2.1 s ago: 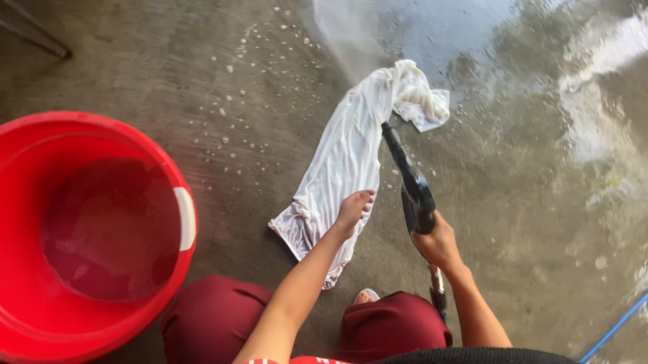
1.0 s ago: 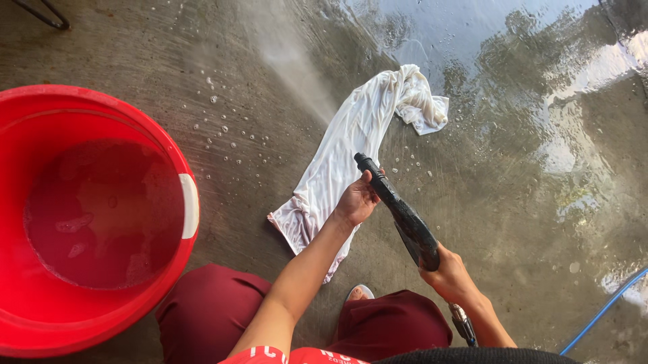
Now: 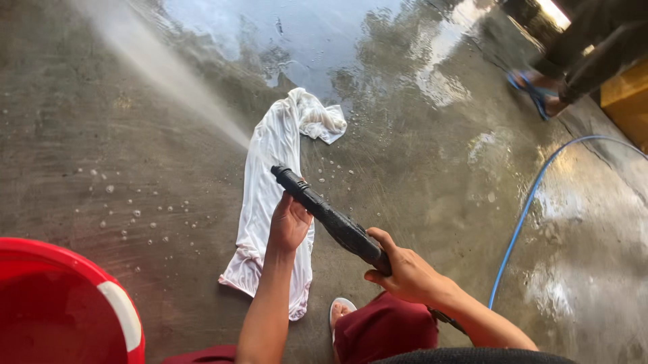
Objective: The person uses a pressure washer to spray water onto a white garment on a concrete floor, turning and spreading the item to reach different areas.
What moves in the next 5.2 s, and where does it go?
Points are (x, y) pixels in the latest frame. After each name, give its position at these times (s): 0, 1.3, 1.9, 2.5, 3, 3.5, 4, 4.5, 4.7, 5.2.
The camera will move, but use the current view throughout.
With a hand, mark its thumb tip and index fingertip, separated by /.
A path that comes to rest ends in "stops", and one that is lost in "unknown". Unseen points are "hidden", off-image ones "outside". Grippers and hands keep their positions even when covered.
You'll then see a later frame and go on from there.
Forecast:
white garment: (271, 177) (272, 181) (267, 177) (265, 178) (265, 180) (264, 180) (256, 177) (256, 177) (265, 179) (266, 180)
black pressure washer gun: (336, 222) (326, 274) (320, 272) (318, 282) (315, 307) (308, 283) (300, 274) (306, 263) (328, 261) (341, 273)
left hand: (289, 190)/(298, 179) (238, 266)/(235, 262) (234, 273)/(249, 249) (262, 271)/(269, 264) (270, 288)/(269, 268) (240, 258)/(248, 251) (253, 243)/(266, 233) (260, 239)/(283, 228) (303, 289)/(287, 266) (287, 287)/(286, 275)
right hand: (370, 277)/(368, 234) (363, 314)/(357, 278) (352, 314)/(349, 277) (356, 322)/(350, 282) (353, 340)/(339, 298) (347, 326)/(339, 285) (334, 318)/(329, 278) (342, 309)/(335, 269) (358, 305)/(357, 269) (369, 320)/(370, 286)

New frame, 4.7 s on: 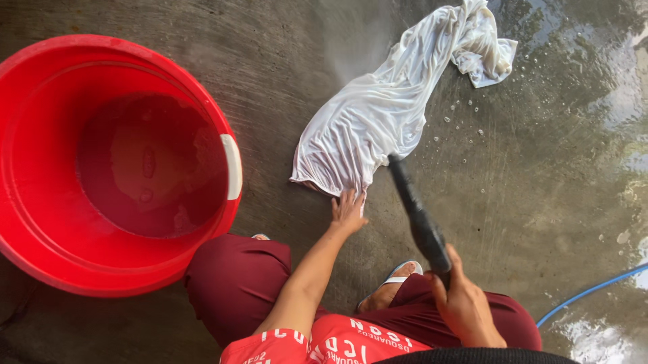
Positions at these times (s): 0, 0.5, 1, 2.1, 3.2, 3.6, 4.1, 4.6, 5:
white garment: (387, 98) (387, 100) (381, 103) (376, 102) (374, 94) (374, 90) (369, 91) stops
black pressure washer gun: (420, 220) (424, 237) (411, 263) (389, 251) (429, 254) (421, 250) (401, 246) (393, 240) (399, 235)
left hand: (368, 221)/(363, 193) (354, 212)/(359, 201) (353, 220)/(356, 204) (354, 221)/(358, 208) (387, 218)/(390, 215) (382, 231)/(387, 227) (389, 232)/(389, 217) (384, 227)/(390, 211) (379, 228)/(379, 216)
right hand: (429, 278)/(446, 244) (431, 295)/(447, 264) (425, 311)/(434, 281) (410, 305)/(415, 265) (441, 304)/(452, 275) (430, 300)/(444, 272) (413, 292)/(423, 261) (407, 293)/(420, 257) (413, 290)/(426, 255)

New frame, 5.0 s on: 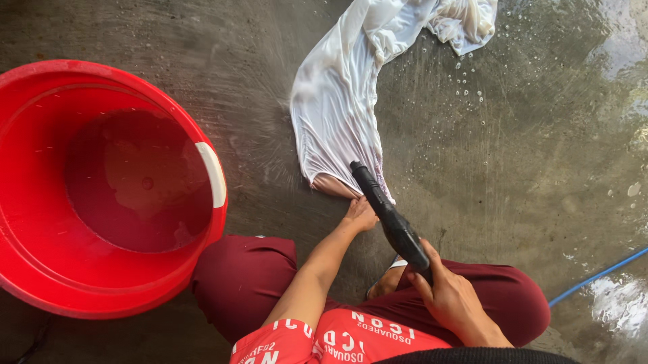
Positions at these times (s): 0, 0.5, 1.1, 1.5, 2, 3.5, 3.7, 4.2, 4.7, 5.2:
white garment: (344, 79) (349, 78) (347, 79) (348, 71) (345, 72) (341, 85) (342, 82) (350, 77) (363, 73) (365, 72)
black pressure washer gun: (393, 222) (423, 235) (431, 233) (447, 223) (409, 241) (406, 247) (400, 248) (411, 224) (421, 216) (425, 211)
left hand: (378, 216)/(378, 204) (374, 207)/(374, 203) (369, 187)/(369, 188) (342, 152)/(345, 155) (351, 177)/(346, 172) (381, 207)/(380, 190) (375, 202)/(380, 189) (379, 208)/(374, 205) (398, 214)/(392, 216) (381, 200)/(381, 181)
right hand: (412, 277)/(423, 240) (436, 283)/(446, 254) (445, 280)/(456, 251) (460, 281)/(475, 247) (425, 289)/(434, 259) (425, 292)/(430, 260) (423, 295)/(427, 259) (429, 279)/(439, 244) (435, 260)/(446, 231) (438, 253)/(449, 227)

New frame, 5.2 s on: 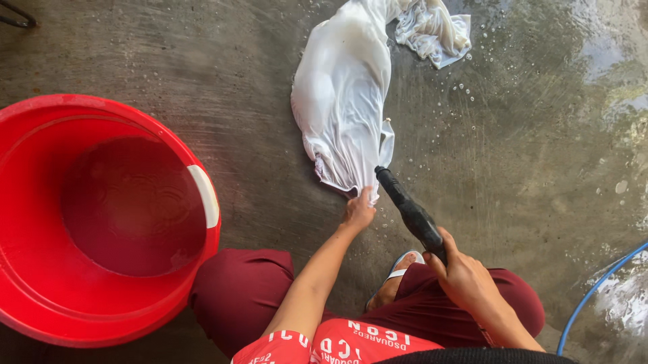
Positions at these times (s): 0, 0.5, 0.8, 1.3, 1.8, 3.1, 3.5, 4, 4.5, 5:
white garment: (349, 86) (345, 81) (345, 82) (344, 81) (352, 73) (347, 75) (345, 77) (346, 78) (351, 74) (351, 73)
black pressure washer gun: (413, 215) (405, 210) (395, 200) (398, 217) (387, 196) (401, 206) (406, 196) (432, 193) (448, 196) (402, 233)
left hand: (373, 209)/(372, 190) (366, 193)/(362, 193) (377, 207)/(380, 204) (329, 166)/(320, 166) (369, 198)/(366, 192) (352, 186)/(347, 184) (356, 190)/(354, 188) (359, 194)/(357, 190) (350, 154)/(361, 155) (336, 166)/(335, 166)
right hand: (428, 256)/(437, 230) (422, 254)/(431, 227) (413, 246)/(421, 214) (416, 260)/(424, 229) (405, 239)/(413, 207) (419, 253)/(428, 221) (422, 245)/(431, 212) (444, 236)/(458, 208) (458, 245)/(471, 215) (419, 277)/(430, 246)

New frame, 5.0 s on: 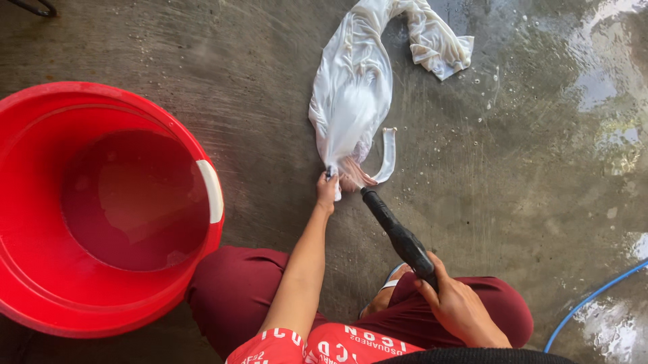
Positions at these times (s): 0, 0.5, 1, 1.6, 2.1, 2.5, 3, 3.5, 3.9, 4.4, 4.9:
white garment: (356, 83) (348, 85) (348, 90) (346, 87) (344, 86) (344, 83) (345, 94) stops
black pressure washer gun: (401, 238) (406, 236) (404, 240) (395, 233) (415, 206) (429, 200) (413, 193) (403, 201) (402, 207) (393, 204) (413, 207)
left hand: (337, 172)/(336, 172) (362, 205)/(359, 186) (362, 216)/(361, 193) (365, 221)/(363, 213) (367, 206)/(363, 193) (359, 204)/(361, 194) (376, 221)/(376, 211) (382, 239)/(384, 221) (378, 240)/(380, 219) (375, 240)/(379, 220) (374, 233)/(378, 218)
right hand: (417, 282)/(428, 253) (424, 279)/(433, 252) (421, 282)/(429, 254) (412, 272)/(420, 244) (428, 253)/(438, 222) (442, 240)/(453, 217) (425, 241)/(437, 210) (416, 248)/(425, 218) (416, 255)/(426, 224) (409, 255)/(420, 221) (426, 249)/(436, 223)

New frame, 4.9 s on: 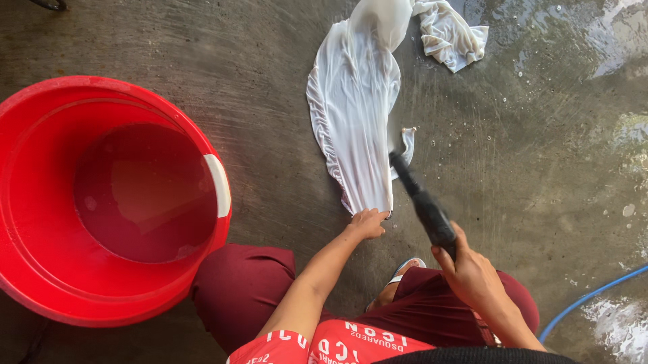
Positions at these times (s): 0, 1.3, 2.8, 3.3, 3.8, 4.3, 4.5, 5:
black pressure washer gun: (425, 206) (413, 200) (408, 199) (404, 202) (406, 199) (404, 198) (404, 195) (429, 175)
left hand: (383, 230)/(387, 215) (380, 226)/(379, 215) (380, 233)/(381, 216) (380, 234)/(382, 215) (381, 233)/(382, 216) (383, 234)/(382, 217) (384, 233)/(384, 217) (394, 239)/(395, 226)
right hand: (437, 249)/(448, 223) (422, 240)/(434, 219) (418, 242)/(430, 216) (414, 244)/(427, 216) (416, 241)/(427, 215) (414, 236)/(426, 214) (413, 235)/(426, 213) (434, 214)/(448, 193)

